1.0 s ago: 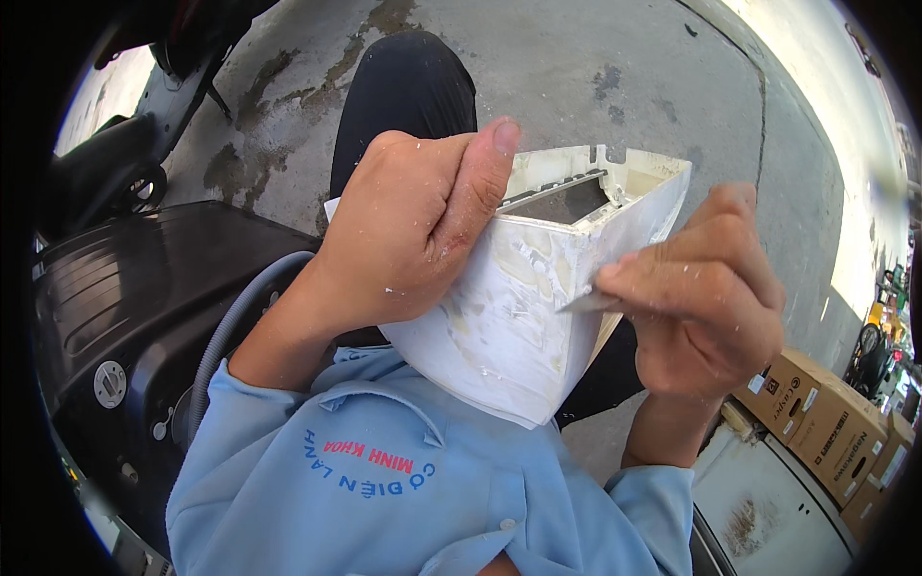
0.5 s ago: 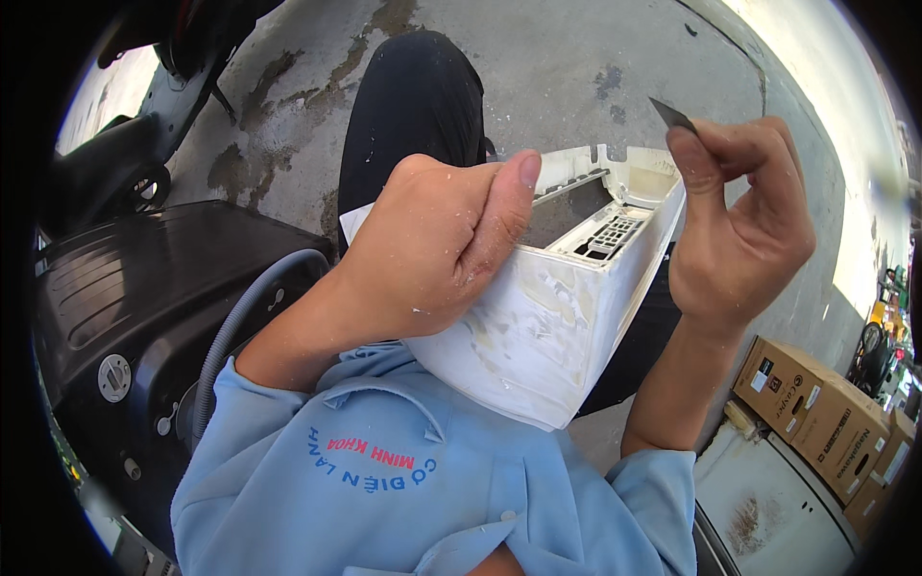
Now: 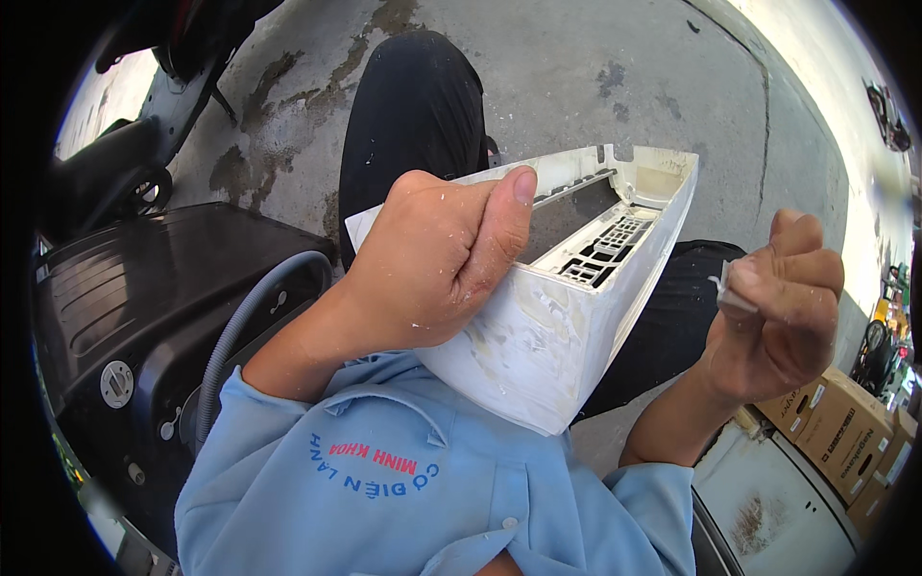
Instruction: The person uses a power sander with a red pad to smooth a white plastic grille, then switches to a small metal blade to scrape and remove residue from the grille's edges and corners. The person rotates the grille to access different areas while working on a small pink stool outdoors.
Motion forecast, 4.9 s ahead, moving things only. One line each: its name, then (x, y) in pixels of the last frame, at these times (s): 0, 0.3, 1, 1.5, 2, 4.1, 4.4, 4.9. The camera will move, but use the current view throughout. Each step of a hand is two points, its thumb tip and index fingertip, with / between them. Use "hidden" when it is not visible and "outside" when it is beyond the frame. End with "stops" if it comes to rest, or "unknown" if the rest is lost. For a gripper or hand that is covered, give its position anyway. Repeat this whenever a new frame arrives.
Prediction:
white plastic grille housing: (562, 274) (558, 270) (552, 281) (544, 277) (550, 276) (554, 285) (572, 260) (552, 254)
small metal blade: (735, 288) (692, 211) (717, 228) (682, 216) (684, 229) (649, 271) (754, 303) hidden
left hand: (533, 186)/(502, 242) (523, 178)/(486, 250) (581, 370)/(525, 296) (593, 379)/(551, 316) (609, 288)/(560, 309) (584, 221)/(484, 254) (586, 320)/(546, 242) (500, 51)/outside
right hand: (681, 246)/(692, 260) (677, 222)/(688, 233) (707, 242)/(715, 232) (678, 229)/(690, 223) (679, 239)/(689, 230) (605, 366)/(614, 363) (752, 319)/(761, 293) (737, 221)/(742, 215)

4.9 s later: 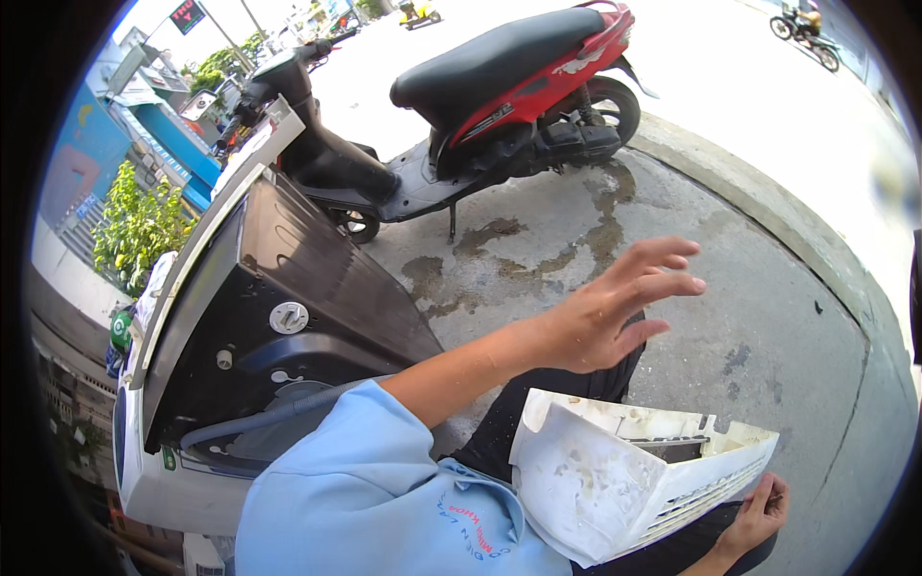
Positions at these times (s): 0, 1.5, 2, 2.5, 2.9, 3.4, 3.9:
left hand: (663, 346)/(689, 304) (493, 456)/(398, 570) outside outside/(598, 561) (602, 348)/(583, 355) (629, 310)/(608, 335) (591, 313)/(607, 285)
right hand: (773, 483)/(780, 479) (781, 471)/(783, 463) (782, 473)/(786, 465) (784, 469)/(787, 462) (786, 479)/(792, 469) stops

